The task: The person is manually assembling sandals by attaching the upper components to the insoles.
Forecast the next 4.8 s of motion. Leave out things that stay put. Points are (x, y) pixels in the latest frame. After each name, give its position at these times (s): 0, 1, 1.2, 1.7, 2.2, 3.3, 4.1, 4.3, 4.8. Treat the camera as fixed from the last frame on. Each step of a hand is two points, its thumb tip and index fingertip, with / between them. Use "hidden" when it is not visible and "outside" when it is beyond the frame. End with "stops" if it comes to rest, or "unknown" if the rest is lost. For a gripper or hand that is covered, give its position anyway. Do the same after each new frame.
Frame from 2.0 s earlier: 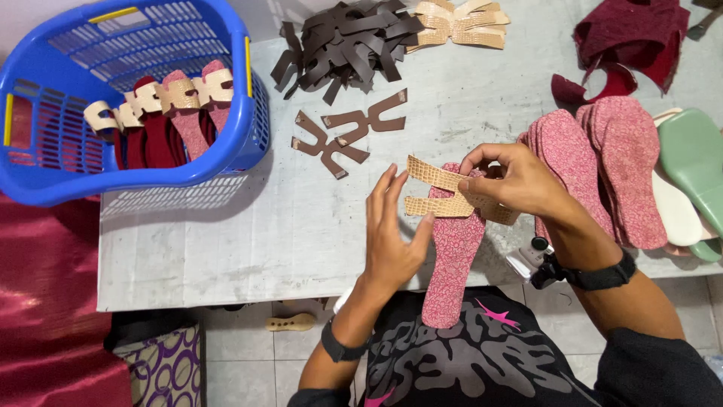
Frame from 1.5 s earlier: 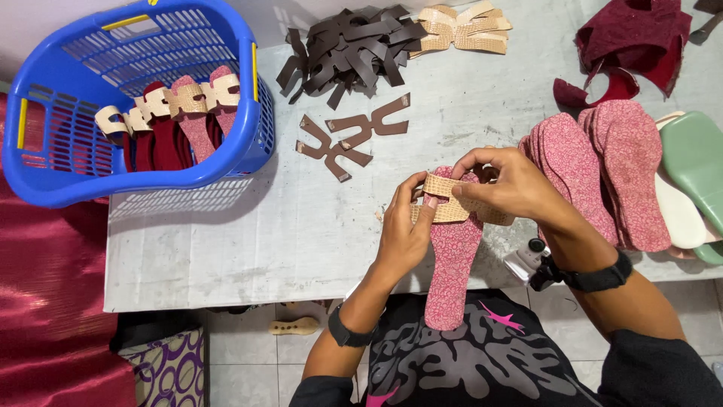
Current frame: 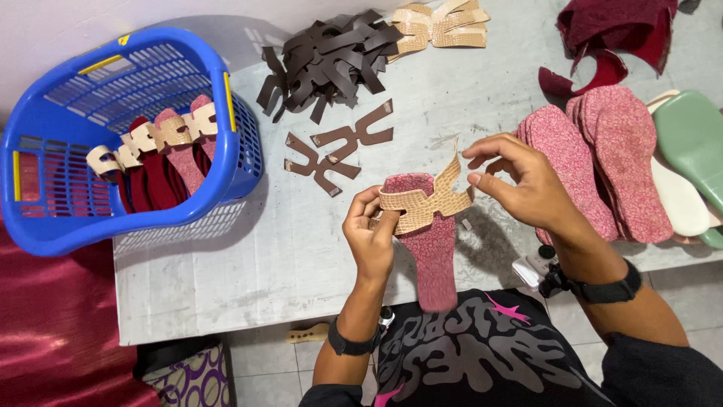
pink patterned insole: (430, 242) (427, 193) (430, 194) (432, 195) (434, 200) (427, 242) (439, 233) (437, 234) (434, 240)
tan textured H-shaped strap: (429, 203) (434, 219) (435, 219) (435, 216) (440, 221) (440, 226) (460, 205) (458, 204) (445, 209)
left hand: (396, 205)/(387, 190) (409, 193)/(404, 188) (411, 194)/(407, 188) (418, 190)/(414, 182) (423, 195)/(422, 186) (416, 202)/(425, 186) (426, 215)/(423, 193) (427, 212)/(422, 195) (427, 211)/(426, 199)
right hand: (472, 179)/(468, 159) (456, 194)/(442, 162) (458, 196)/(441, 169) (449, 194)/(445, 177) (444, 201)/(442, 191) (446, 207)/(441, 198) (469, 184)/(460, 176) (464, 186)/(458, 178) (452, 190)/(447, 184)

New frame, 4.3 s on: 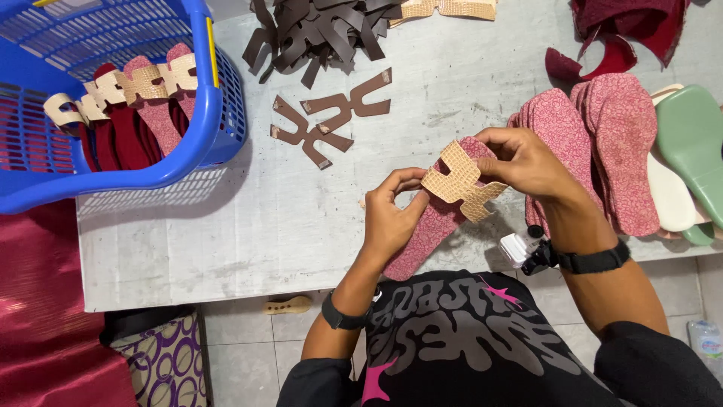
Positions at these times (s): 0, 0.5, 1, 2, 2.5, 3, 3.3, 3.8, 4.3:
pink patterned insole: (438, 215) (433, 221) (448, 225) (470, 228) (476, 220) (480, 229) (484, 234) (494, 231) (495, 231)
tan textured H-shaped strap: (462, 184) (447, 189) (463, 195) (460, 226) (451, 198) (450, 205) (456, 210) (466, 210) (466, 210)
left hand: (430, 191)/(426, 172) (428, 189)/(427, 177) (420, 207)/(430, 186) (441, 211)/(450, 198) (428, 185)/(437, 176) (429, 195)/(438, 183) (435, 200)/(444, 190) (446, 201)/(451, 193) (446, 199)/(451, 193)
right hand: (470, 165)/(464, 156) (457, 168)/(451, 162) (471, 172)/(468, 168) (478, 155)/(472, 154) (483, 206)/(484, 170) (479, 202)/(480, 177) (483, 208)/(481, 185) (494, 201)/(491, 177) (497, 200)/(493, 182)

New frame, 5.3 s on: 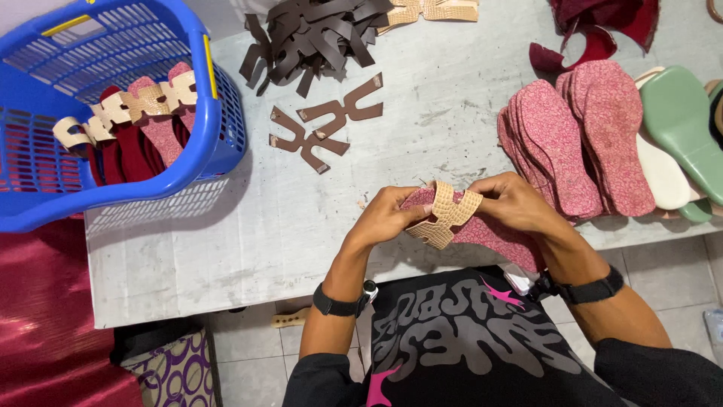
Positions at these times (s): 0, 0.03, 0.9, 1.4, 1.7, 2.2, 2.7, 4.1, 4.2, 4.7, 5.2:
pink patterned insole: (472, 228) (471, 228) (455, 233) (459, 229) (460, 233) (462, 229) (459, 224) (429, 221) (409, 225) (274, 251) (160, 242)
tan textured H-shaped strap: (444, 218) (443, 218) (426, 217) (432, 216) (434, 216) (435, 212) (426, 203) (388, 201) (370, 210) (240, 237) (130, 227)
left hand: (430, 208)/(435, 198) (430, 209)/(434, 198) (415, 205)/(419, 199) (419, 202)/(424, 196) (418, 201)/(424, 195) (422, 197)/(428, 190) (414, 194)/(420, 188) (374, 193)/(383, 186) (357, 201)/(367, 193) (234, 223)/(244, 216) (129, 209)/(146, 199)
right hand: (465, 202)/(460, 205) (464, 203)/(460, 208) (442, 200)/(454, 212) (450, 202)/(467, 209) (453, 203)/(476, 211) (451, 194)/(459, 209) (448, 199)/(437, 200) (418, 190)/(416, 194) (401, 195)/(399, 197) (289, 222)/(285, 218) (201, 210)/(199, 206)

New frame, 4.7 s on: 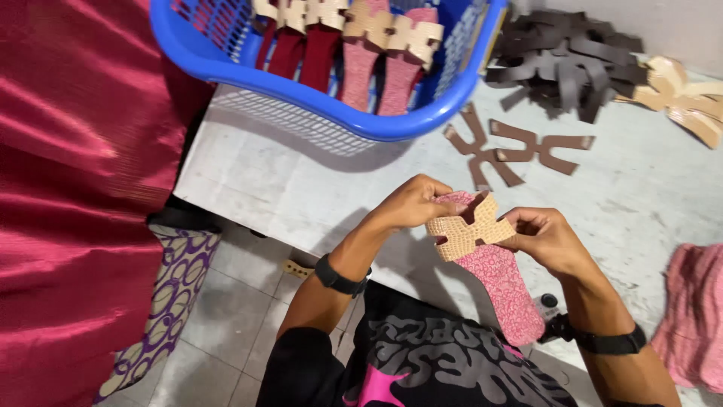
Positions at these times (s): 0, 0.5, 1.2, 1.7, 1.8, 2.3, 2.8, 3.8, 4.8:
pink patterned insole: (491, 265) (426, 198) (331, 93) (282, 15) (284, 13) outside (271, 11) (279, 25) (279, 25)
tan textured H-shaped strap: (471, 231) (416, 167) (321, 48) outside outside outside outside outside outside
left hand: (460, 209)/(466, 207) (400, 137)/(410, 135) (313, 17)/(328, 21) outside outside outside (124, 41)/(148, 43) (245, 87)/(264, 85) (628, 252)/(626, 256)
right hand: (498, 239)/(494, 231) (442, 177)/(439, 172) (370, 6)/outside outside outside outside outside outside outside

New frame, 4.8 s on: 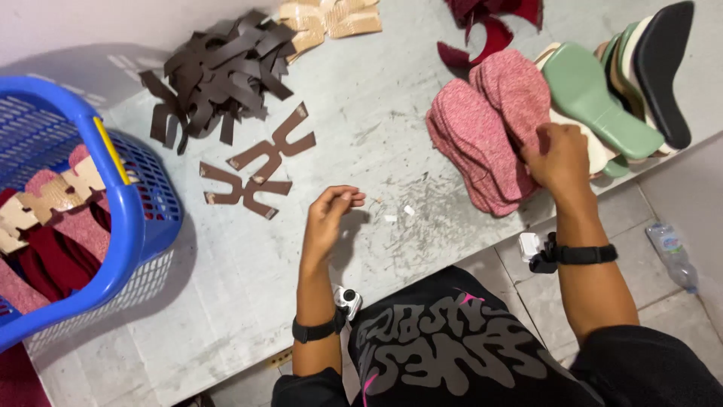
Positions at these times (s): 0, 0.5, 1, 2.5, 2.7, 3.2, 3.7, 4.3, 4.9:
pink patterned insole: (526, 107) (531, 116) (358, 178) (266, 199) (270, 200) (303, 214) (350, 206) (375, 215) (381, 237)
tan textured H-shaped strap: (325, 16) (325, 16) (325, 16) outside (302, 2) (335, 35) (370, 156) (369, 188) (394, 220)
left hand: (345, 195)/(354, 192) (389, 185)/(396, 184) (352, 178)/(357, 170) (242, 193)/(244, 184) (245, 192)/(248, 181) (279, 202)/(267, 179) (329, 202)/(300, 181) (338, 207)/(334, 196) (349, 213)/(351, 214)
right hand: (527, 144)/(540, 129) (539, 152)/(559, 138) (389, 220)/(387, 190) (311, 22)/(314, 12) (324, 29)/(326, 26) (352, 47)/(351, 45) (402, 128)/(403, 132) (390, 167)/(384, 170) (424, 177)/(425, 133)

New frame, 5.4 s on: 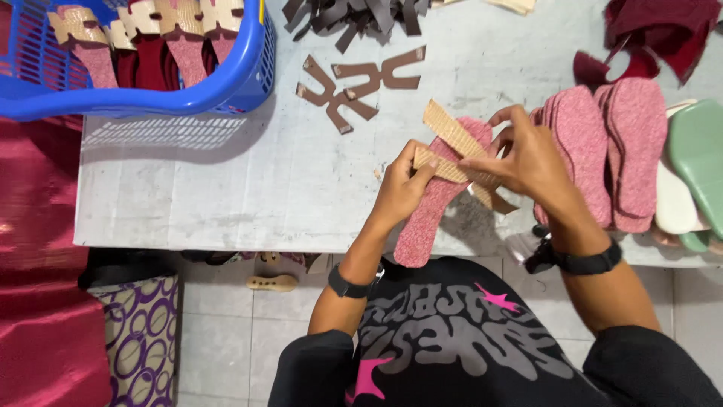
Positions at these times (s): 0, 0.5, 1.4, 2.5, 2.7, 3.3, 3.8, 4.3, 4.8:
pink patterned insole: (441, 192) (434, 215) (427, 215) (442, 219) (441, 221) (434, 215) (431, 205) (426, 202) (423, 164)
tan textured H-shaped strap: (472, 167) (472, 183) (457, 186) (470, 195) (469, 195) (461, 190) (455, 180) (449, 176) (451, 160)
left hand: (435, 158)/(432, 161) (422, 196)/(421, 170) (419, 212)/(399, 178) (441, 191)/(429, 157) (437, 187)/(432, 154) (438, 182)/(435, 154) (435, 168)/(428, 149) (428, 161)/(426, 149) (416, 149)/(412, 141)
right hand: (463, 164)/(495, 123) (472, 180)/(474, 177) (453, 184)/(451, 178) (460, 194)/(466, 192) (456, 194)/(459, 191) (451, 191)/(459, 188) (444, 181)/(453, 177) (439, 176)/(446, 171) (477, 125)/(482, 115)

